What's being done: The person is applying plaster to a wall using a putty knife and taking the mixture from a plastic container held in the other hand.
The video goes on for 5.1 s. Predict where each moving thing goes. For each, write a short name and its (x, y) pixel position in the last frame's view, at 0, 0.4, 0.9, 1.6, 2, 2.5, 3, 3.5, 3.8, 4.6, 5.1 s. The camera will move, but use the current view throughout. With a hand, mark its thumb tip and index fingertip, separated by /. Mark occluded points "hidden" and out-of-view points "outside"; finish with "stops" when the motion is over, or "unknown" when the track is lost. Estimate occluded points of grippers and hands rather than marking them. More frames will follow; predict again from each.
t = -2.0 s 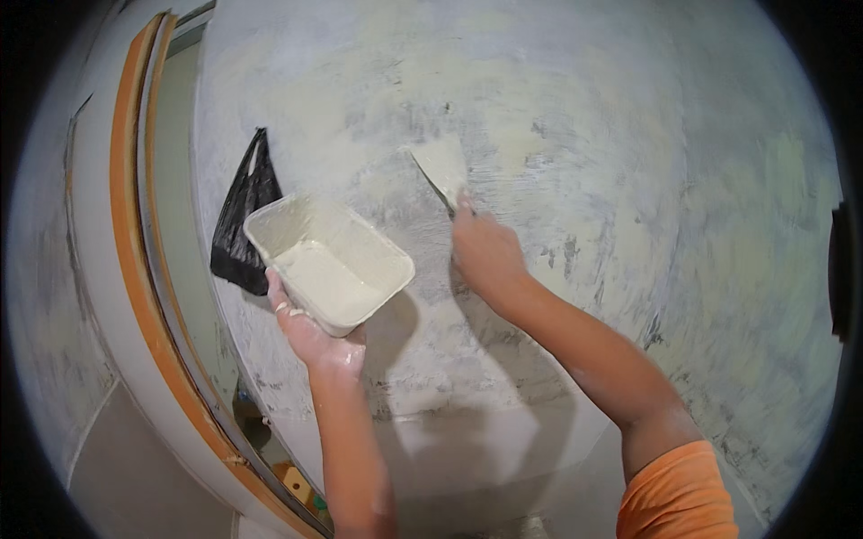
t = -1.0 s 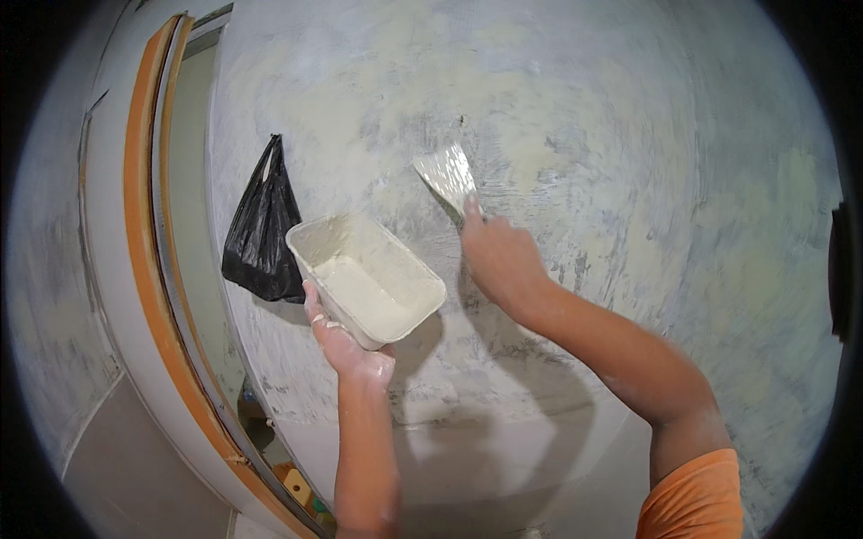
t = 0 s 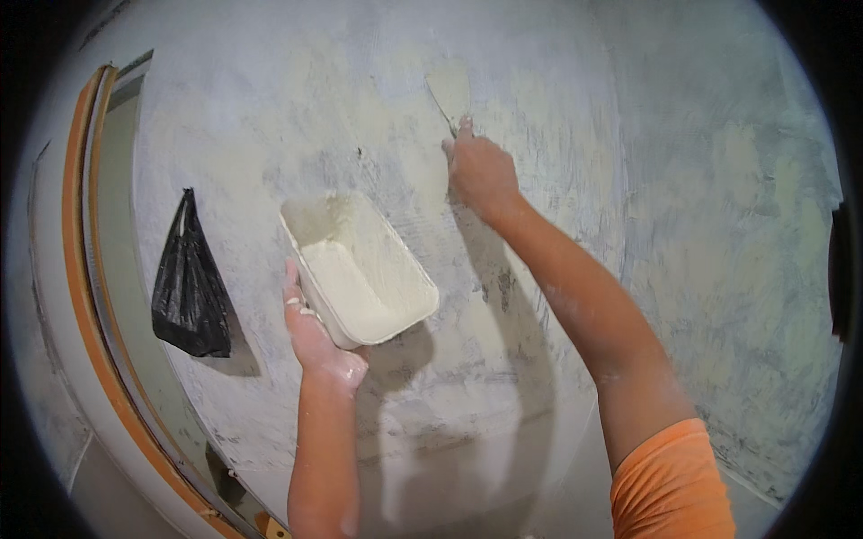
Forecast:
white plastic plaster container: (357, 269) (302, 206) (358, 158) (342, 208) (350, 315) (353, 512) (361, 500) (359, 491) (348, 494) (362, 490) (375, 489)
putty knife with black and red handle: (457, 117) (487, 184) (502, 57) (535, 128) (539, 312) (495, 303) (427, 500) (416, 502) (405, 506) (405, 501) (422, 498)
left hand: (291, 268)/(326, 247) (207, 197)/(269, 166) (196, 146)/(295, 131) (213, 205)/(288, 179) (250, 326)/(303, 285) (299, 529)/(315, 496) (317, 506)/(339, 486) (320, 496)/(340, 479) (310, 497)/(327, 481) (331, 497)/(333, 483) (343, 495)/(348, 480)
right hand: (451, 147)/(466, 129) (503, 211)/(509, 188) (523, 102)/(518, 79) (564, 164)/(553, 136) (570, 345)/(559, 311) (518, 336)/(519, 322) (441, 519)/(430, 515) (424, 518)/(423, 514) (411, 524)/(413, 512) (410, 513)/(414, 504) (426, 509)/(432, 503)

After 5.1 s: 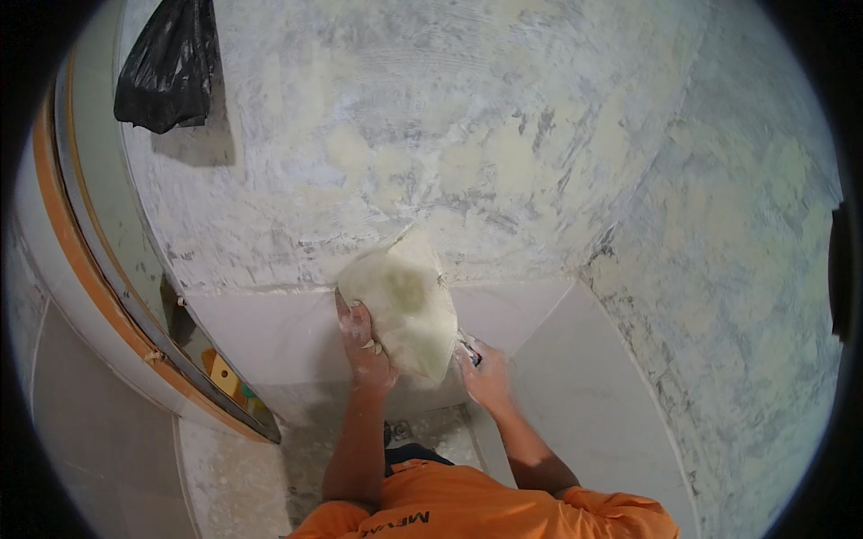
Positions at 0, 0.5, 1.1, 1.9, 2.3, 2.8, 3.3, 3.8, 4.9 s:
white plastic plaster container: (401, 302) (401, 298) (415, 297) (392, 316) (396, 306) (399, 306) (399, 309) (373, 309) (409, 305)
putty knife with black and red handle: (452, 330) (470, 322) (509, 300) (458, 311) (450, 337) (455, 313) (450, 315) (432, 323) (463, 328)
left hand: (350, 306)/(356, 285) (370, 307)/(359, 279) (370, 303)/(370, 278) (355, 328)/(371, 298) (357, 310)/(371, 287) (353, 303)/(368, 279) (360, 314)/(379, 285) (336, 301)/(348, 284) (365, 314)/(377, 285)
right hand: (458, 348)/(462, 341) (478, 353)/(480, 346) (513, 331)/(515, 324) (485, 351)/(481, 323) (476, 375)/(464, 351) (474, 348)/(469, 322) (467, 355)/(464, 336) (452, 352)/(453, 335) (478, 330)/(473, 346)

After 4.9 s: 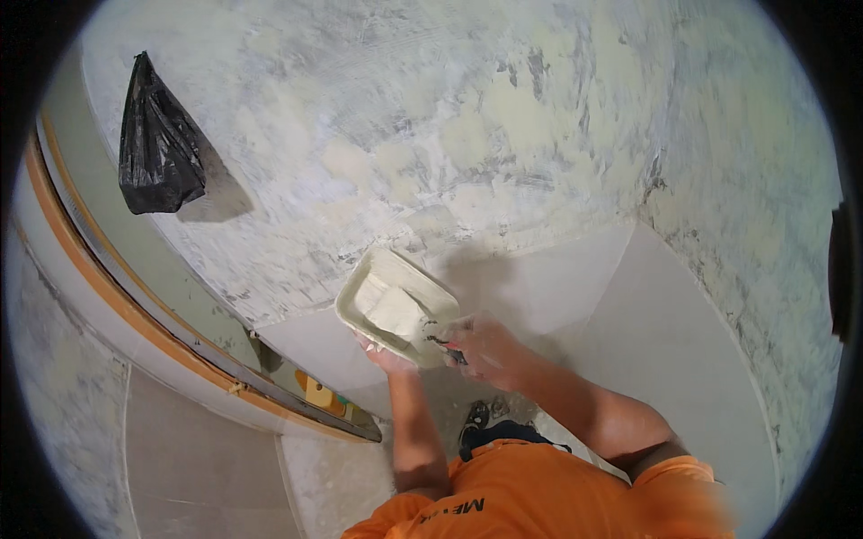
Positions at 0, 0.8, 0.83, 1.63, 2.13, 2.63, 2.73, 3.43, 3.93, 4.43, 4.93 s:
white plastic plaster container: (398, 306) (360, 306) (358, 304) (426, 206) (550, 134) (573, 173) (574, 183) (524, 250) (501, 256) (544, 200) (749, 43)
putty knife with black and red handle: (425, 327) (371, 300) (371, 297) (511, 232) (673, 193) (707, 190) (689, 201) (650, 254) (583, 273) (626, 203) hidden
left hand: (354, 325)/(364, 294) (327, 324)/(338, 293) (325, 320)/(337, 289) (374, 236)/(385, 205) (519, 147)/(506, 126) (546, 193)/(531, 161) (549, 208)/(535, 177) (473, 276)/(481, 237) (459, 257)/(460, 246) (513, 201)/(512, 195) (722, 2)/(720, 17)
right hand: (441, 327)/(441, 343) (399, 318)/(405, 300) (400, 313)/(406, 299) (569, 266)/(553, 244) (715, 237)/(704, 214) (731, 214)/(718, 216) (714, 213)/(698, 224) (679, 252)/(664, 252) (613, 279)/(605, 274) (661, 205)/(644, 215) unknown

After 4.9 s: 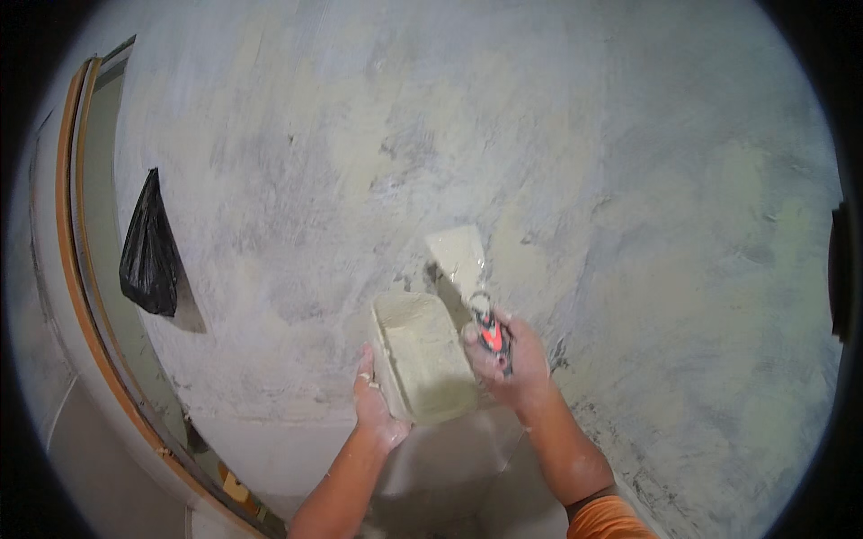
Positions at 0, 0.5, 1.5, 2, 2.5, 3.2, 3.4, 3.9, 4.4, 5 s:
white plastic plaster container: (421, 356) (421, 293) (344, 248) (373, 219) (371, 243) (374, 219) (380, 196) (372, 199) (360, 183) (372, 199)
putty knife with black and red handle: (475, 288) (500, 50) (405, 37) (403, 99) (405, 120) (453, 67) (450, 53) (473, 123) (457, 152) (452, 82)
left hand: (365, 347)/(403, 336) (355, 284)/(400, 273) (282, 242)/(326, 229) (317, 217)/(356, 207) (305, 233)/(347, 224) (307, 205)/(350, 200) (318, 185)/(355, 181) (316, 187)/(354, 181) (306, 179)/(341, 167) (319, 197)/(346, 187)
right hand: (497, 313)/(479, 324) (500, 75)/(507, 60) (415, 66)/(418, 44) (404, 135)/(418, 108) (404, 167)/(422, 125) (460, 103)/(467, 73) (454, 88)/(460, 62) (481, 151)/(485, 114) (460, 194)/(470, 160) (459, 119)/(460, 99)

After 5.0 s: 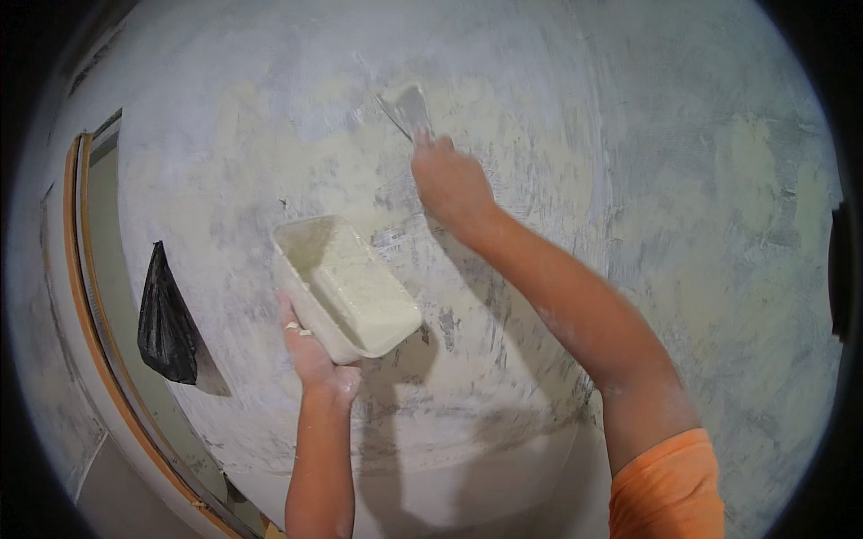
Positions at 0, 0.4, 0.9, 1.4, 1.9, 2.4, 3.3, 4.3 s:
white plastic plaster container: (345, 287) (264, 312) (314, 288) (326, 286) (365, 288) (420, 321) (475, 444) (405, 515)
putty knife with black and red handle: (418, 129) (415, 215) (404, 117) (476, 96) (495, 240) (534, 207) (547, 399) (462, 505)
left hand: (284, 297)/(317, 275) (208, 315)/(244, 288) (247, 291)/(290, 267) (253, 285)/(307, 266) (292, 289)/(343, 270) (362, 332)/(395, 313) (440, 454)/(456, 433) (382, 521)/(398, 511)
right hand: (433, 172)/(432, 147) (437, 253)/(439, 215) (429, 160)/(424, 125) (485, 137)/(489, 101) (519, 281)/(516, 230) (539, 257)/(545, 223) (549, 429)/(557, 404) (467, 519)/(468, 506)

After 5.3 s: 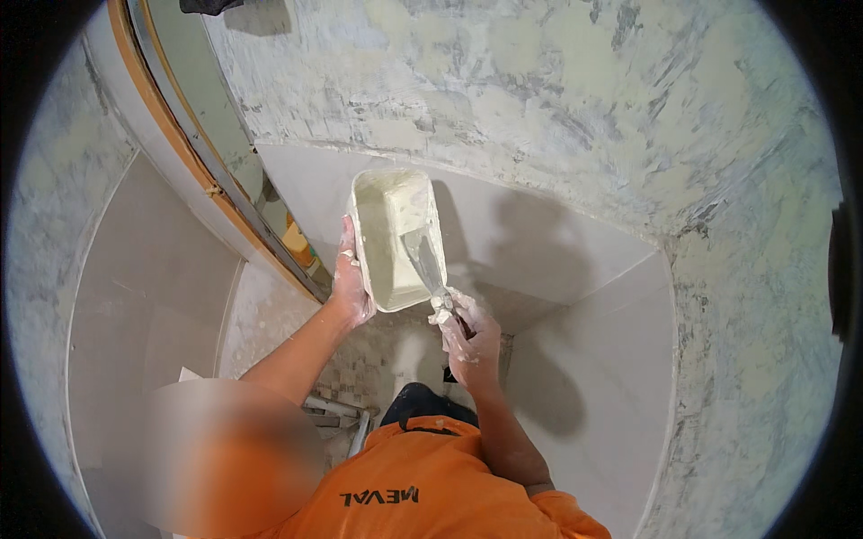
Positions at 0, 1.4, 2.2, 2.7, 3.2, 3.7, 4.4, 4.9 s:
white plastic plaster container: (396, 239) (365, 273) (361, 268) (340, 259) (342, 263) (366, 245) (322, 247) (337, 244)
putty knife with black and red handle: (436, 287) (412, 323) (361, 289) (369, 291) (351, 326) (371, 251) (323, 241) (354, 233)
left hand: (346, 218)/(389, 220) (306, 238)/(363, 245) (305, 233)/(357, 244) (290, 231)/(339, 240) (300, 227)/(344, 236) (312, 204)/(369, 218) (279, 217)/(323, 222) (296, 210)/(338, 219)
right hand: (441, 315)/(442, 299) (436, 379)/(446, 346) (393, 348)/(378, 314) (378, 338)/(381, 318) (368, 356)/(369, 343) (389, 290)/(388, 270) (350, 283)/(342, 254) (384, 274)/(375, 247)

